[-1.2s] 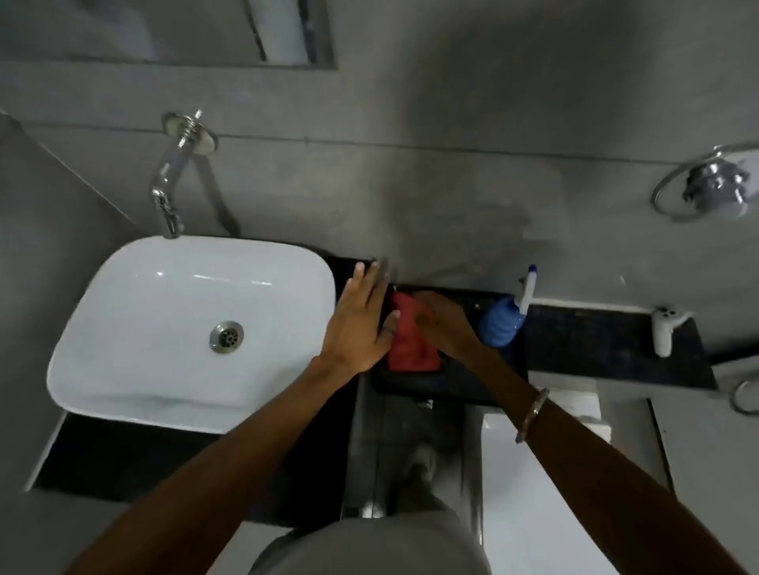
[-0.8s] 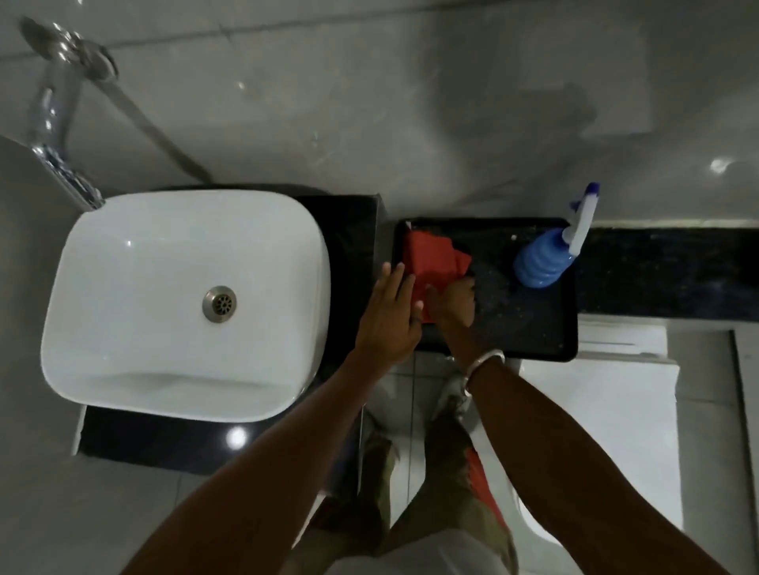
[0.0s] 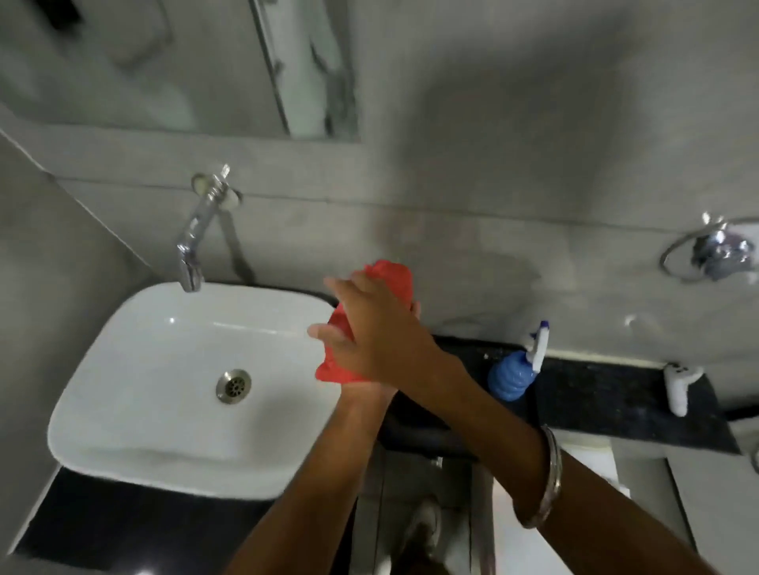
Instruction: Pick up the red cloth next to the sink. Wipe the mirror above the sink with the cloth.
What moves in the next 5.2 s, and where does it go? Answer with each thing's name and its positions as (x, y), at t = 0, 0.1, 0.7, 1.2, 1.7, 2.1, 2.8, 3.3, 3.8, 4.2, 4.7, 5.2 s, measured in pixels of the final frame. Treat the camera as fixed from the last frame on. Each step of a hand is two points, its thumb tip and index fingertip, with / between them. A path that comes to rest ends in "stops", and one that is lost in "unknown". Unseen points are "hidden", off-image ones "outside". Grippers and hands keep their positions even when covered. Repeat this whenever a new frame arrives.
red cloth: (364, 322) (342, 271) hidden hidden hidden hidden (321, 103) hidden hidden hidden hidden outside
right hand: (313, 327)/(333, 295) (312, 269)/(318, 212) unknown

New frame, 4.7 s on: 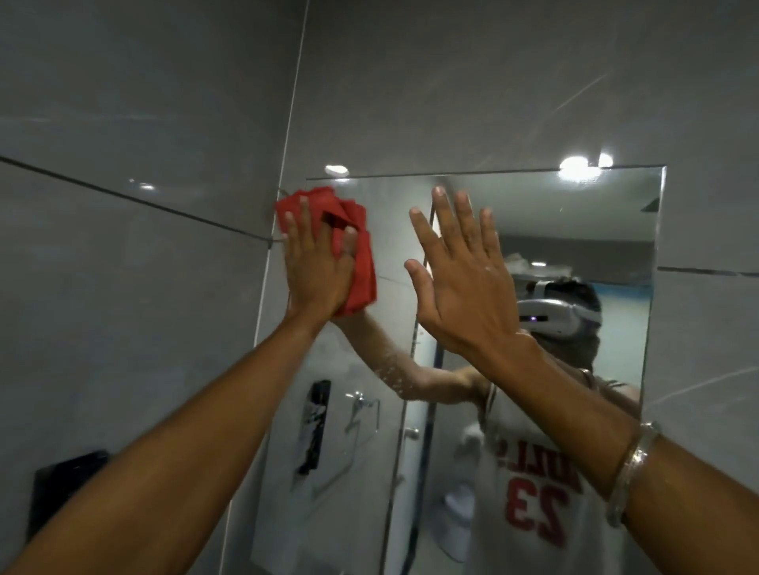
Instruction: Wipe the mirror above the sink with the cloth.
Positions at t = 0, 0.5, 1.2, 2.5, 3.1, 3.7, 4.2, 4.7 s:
red cloth: (331, 248) (325, 332) (292, 502) (437, 453) (501, 367) (575, 222) (567, 446) outside
left hand: (349, 229)/(319, 205) (345, 315)/(308, 289) (312, 499)/(286, 455) (464, 443)/(426, 389) (554, 364)/(515, 302) (644, 192)/(594, 144) (638, 463)/(602, 394) outside
right hand: (410, 259)/(424, 205) (434, 320)/(445, 263) (435, 466)/(438, 398) (614, 433)/(611, 368) (680, 370)/(689, 305) (709, 337)/(723, 271) (682, 444)/(693, 380) outside

